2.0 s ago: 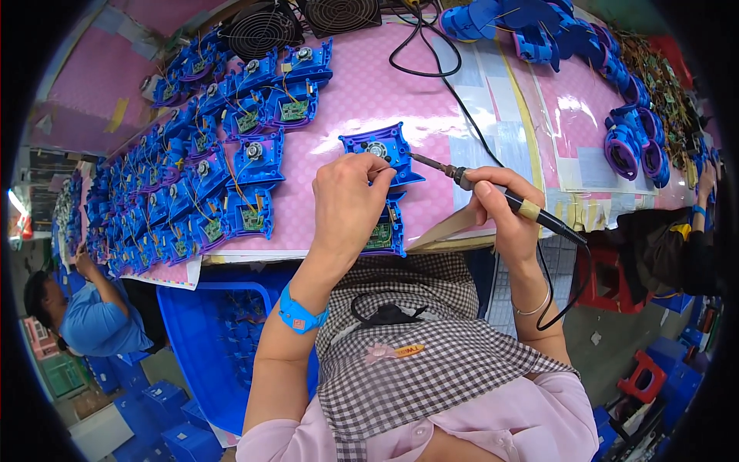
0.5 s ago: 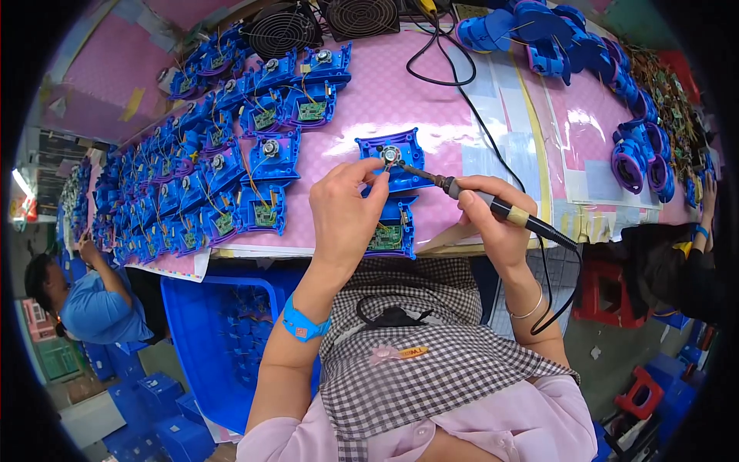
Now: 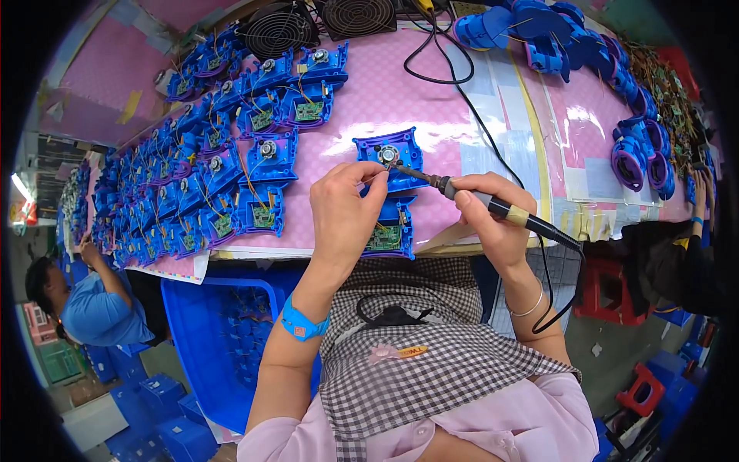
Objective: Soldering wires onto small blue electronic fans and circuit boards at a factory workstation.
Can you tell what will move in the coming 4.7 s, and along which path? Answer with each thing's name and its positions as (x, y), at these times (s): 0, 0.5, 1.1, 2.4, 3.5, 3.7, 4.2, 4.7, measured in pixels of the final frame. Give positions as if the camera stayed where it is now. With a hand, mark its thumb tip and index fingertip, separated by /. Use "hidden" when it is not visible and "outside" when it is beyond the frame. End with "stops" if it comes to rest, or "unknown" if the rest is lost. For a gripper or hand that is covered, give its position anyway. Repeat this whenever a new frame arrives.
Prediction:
soldering iron: (497, 206) (491, 201) (520, 195) (585, 189) (496, 139) (479, 157) (470, 193) (529, 212)
blue shell half with speaker: hidden hidden hidden (649, 162) (425, 125) (420, 114) (433, 139) (414, 155)
blue shell half with circuit board: hidden hidden hidden (642, 173) (431, 194) (402, 218) (400, 227) (415, 228)
left hand: (383, 176)/(378, 170) (381, 175)/(378, 170) (384, 174)/(379, 168) (272, 243)/(248, 225) (406, 206)/(389, 212) (381, 230)/(365, 243) (382, 234)/(366, 253) (364, 182)/(380, 164)
right hand: (460, 194)/(456, 182) (456, 189)/(452, 176) (494, 180)/(489, 164) (578, 156)/(596, 158) (459, 112)/(489, 107) (454, 146)/(472, 141) (461, 183)/(468, 183) (519, 200)/(509, 178)

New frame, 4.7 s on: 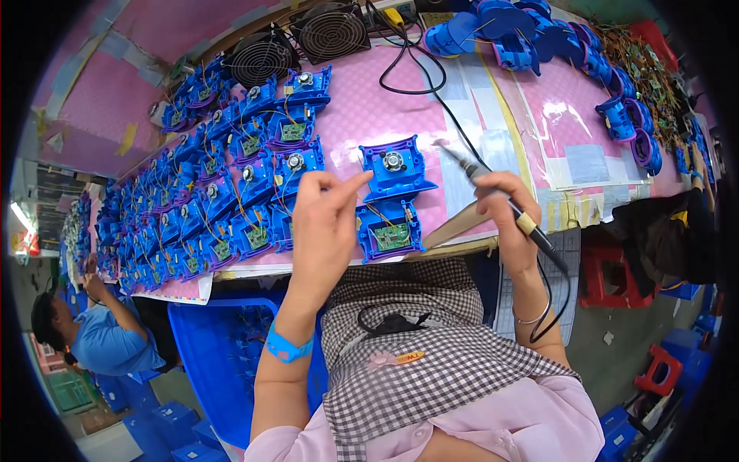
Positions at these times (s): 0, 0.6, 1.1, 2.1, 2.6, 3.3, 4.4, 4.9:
soldering iron: (508, 206) (489, 206) (515, 197) (503, 196) (503, 197) hidden (509, 202) (493, 201)
thin solder wire: hidden hidden hidden (350, 175) hidden hidden (360, 186) hidden
left hand: (350, 195)/(363, 176) (377, 184)/(377, 180) (386, 186)/(386, 175) (357, 176)/(344, 174) (399, 184)/(399, 176) (399, 183)/(398, 176) (362, 185)/(356, 186) (383, 184)/(380, 176)
right hand: (495, 194)/(485, 176) (460, 198)/(452, 185) (485, 184)/(477, 176) (472, 186)/(465, 178) (474, 186)/(466, 178) unknown

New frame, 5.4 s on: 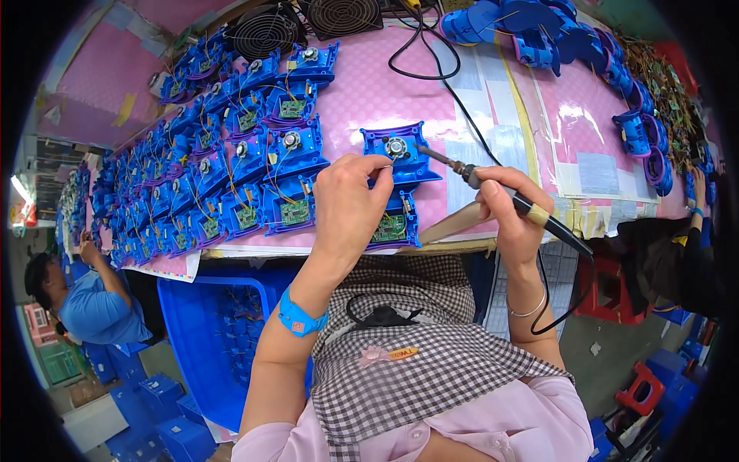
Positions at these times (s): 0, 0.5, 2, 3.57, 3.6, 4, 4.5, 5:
soldering iron: (518, 203) (516, 204) (306, 179) hidden hidden (510, 270) (513, 234) (549, 206)
blue toy body with yellow emblem: hidden hidden hidden (212, 299) (207, 303) (363, 150) (413, 133) (413, 133)
left hand: (384, 171)/(385, 162) (384, 170)/(384, 163) (226, 251)/(227, 237) (221, 311)/(208, 311) (217, 312)/(204, 314) (339, 161)/(317, 125) (169, 290)/(177, 286) (238, 278)/(227, 275)
right hand: (485, 185)/(477, 172) (499, 199)/(488, 181) (269, 173)/(260, 141) (466, 141)/(477, 157) (465, 148)/(477, 165) (500, 206)/(522, 242) (498, 167)/(517, 194) (528, 129)/(548, 154)

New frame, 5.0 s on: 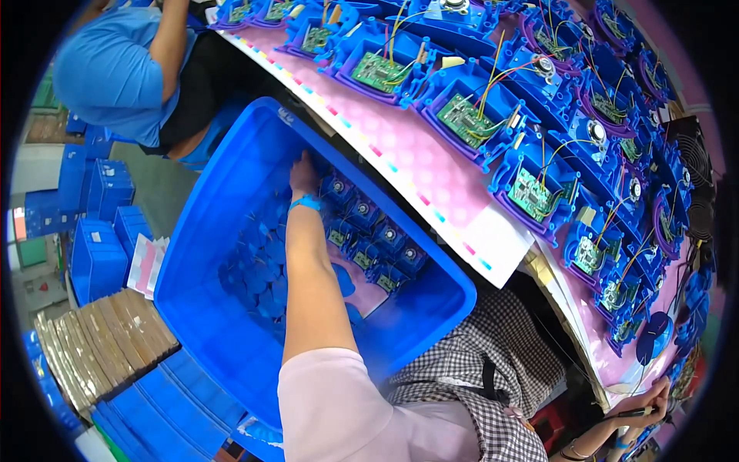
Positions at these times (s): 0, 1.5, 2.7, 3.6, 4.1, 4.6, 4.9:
soldering iron: (637, 412) (618, 419) (634, 418) (628, 415) (647, 405) stops
wired pair of blue shell halves: hidden hidden hidden (704, 216) (292, 195) (307, 186) (311, 183)
left hand: (319, 172)/(309, 156) (659, 210)/(646, 191) (271, 182)/(272, 174) (690, 220)/(684, 207) (298, 211)/(288, 204) (315, 192)/(314, 184) (308, 203)/(298, 186)
right hand: (663, 381)/(656, 396) (644, 396)/(636, 411) (656, 390)/(650, 404) (649, 389)/(641, 405) (673, 371)/(661, 387) stops

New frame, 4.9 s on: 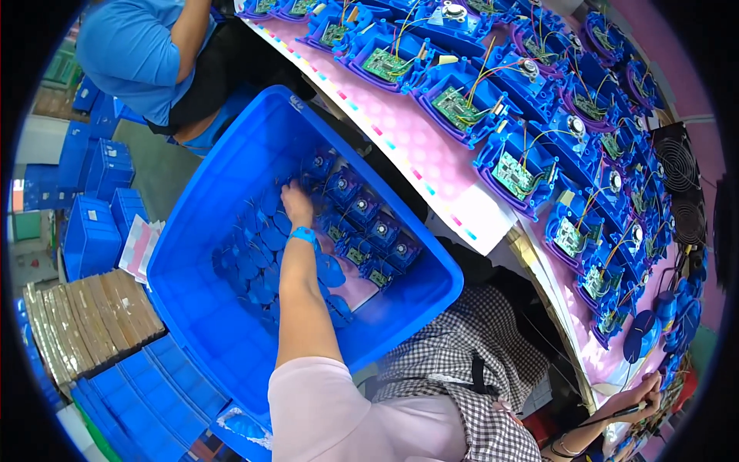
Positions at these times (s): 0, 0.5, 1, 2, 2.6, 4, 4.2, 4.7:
soldering iron: (633, 409) (639, 402) (623, 416) (625, 411) (634, 409) (614, 420) stops
blue shell half with speaker: hidden hidden (624, 236) (624, 236) (624, 236) (624, 236) (624, 236) (463, 373)
blue shell half with circuit board: (592, 283) (592, 283) (592, 283) (592, 283) (592, 283) (592, 283) (599, 291) (551, 280)
blue shell half with speaker: (624, 280) (624, 280) (624, 280) (316, 260) (312, 162) hidden hidden hidden
blue shell half with circuit board: (586, 318) (586, 318) (586, 318) (322, 148) (303, 190) hidden hidden hidden
left hand: (307, 194)/(299, 177) (295, 189)/(283, 186) (257, 172)/(259, 166) (331, 222)/(324, 191) (314, 185)/(311, 179) (485, 238)/(482, 226) (611, 290)/(616, 269) (502, 336)/(510, 308)
right hand: (657, 376)/(648, 387) (658, 369)/(652, 382) (647, 382)/(640, 399) (651, 382)/(643, 399) (656, 378)/(647, 392) (629, 388)/(624, 408) (626, 389)/(622, 409) (634, 391)/(630, 407)

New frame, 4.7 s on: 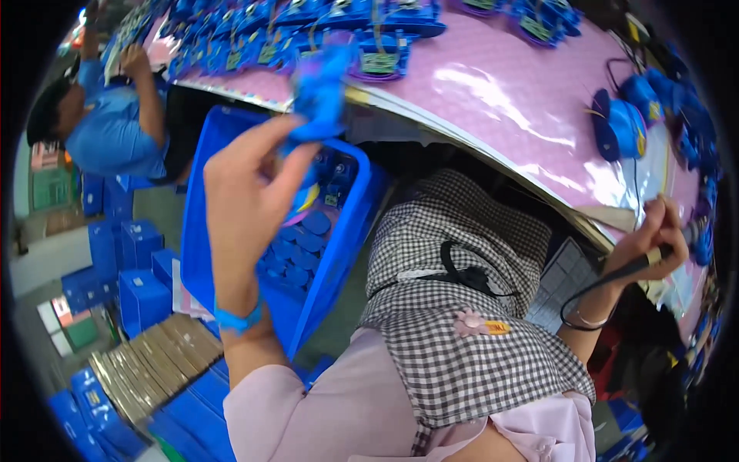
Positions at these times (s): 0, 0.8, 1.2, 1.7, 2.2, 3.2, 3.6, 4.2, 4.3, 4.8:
soldering iron: (647, 259) (660, 229) (654, 251) (651, 255) (656, 238) (647, 256) (655, 262) (660, 248) (659, 259) (624, 226)
blue shell half with speaker: (298, 196) (354, 181) (354, 181) (354, 181) (354, 181) (354, 181) (354, 181) (354, 181) hidden hidden
blue shell half with circuit board: (321, 95) (350, 205) (348, 207) (346, 209) (344, 212) (344, 212) (344, 212) (344, 212) hidden hidden
wired pair of blue shell halves: (541, 21) (541, 21) (541, 21) outside (313, 194) hidden hidden (329, 187) hidden hidden
wired pair of blue shell halves: outside outside outside outside outside outside (330, 2) (305, 178) hidden hidden
thin solder wire: hidden hidden (651, 181) hidden hidden (671, 196) hidden hidden hidden (605, 176)
left hand: (313, 154)/(304, 132) (359, 210)/(356, 199) (431, 30)/(427, 33) (528, 20)/(526, 4) (317, 206)/(312, 201) outside (329, 38)/(322, 17) (308, 184)/(306, 180) (315, 178)/(311, 172) (574, 154)/(577, 151)
right hand: (656, 201)/(664, 227) (659, 182)/(665, 207) (652, 205)/(658, 232) (658, 206)/(664, 234) (660, 183)/(668, 208) (643, 209)/(651, 237) (662, 212)/(665, 238) (668, 197)/(674, 219) (666, 211)/(669, 233) (605, 213)/(611, 224)

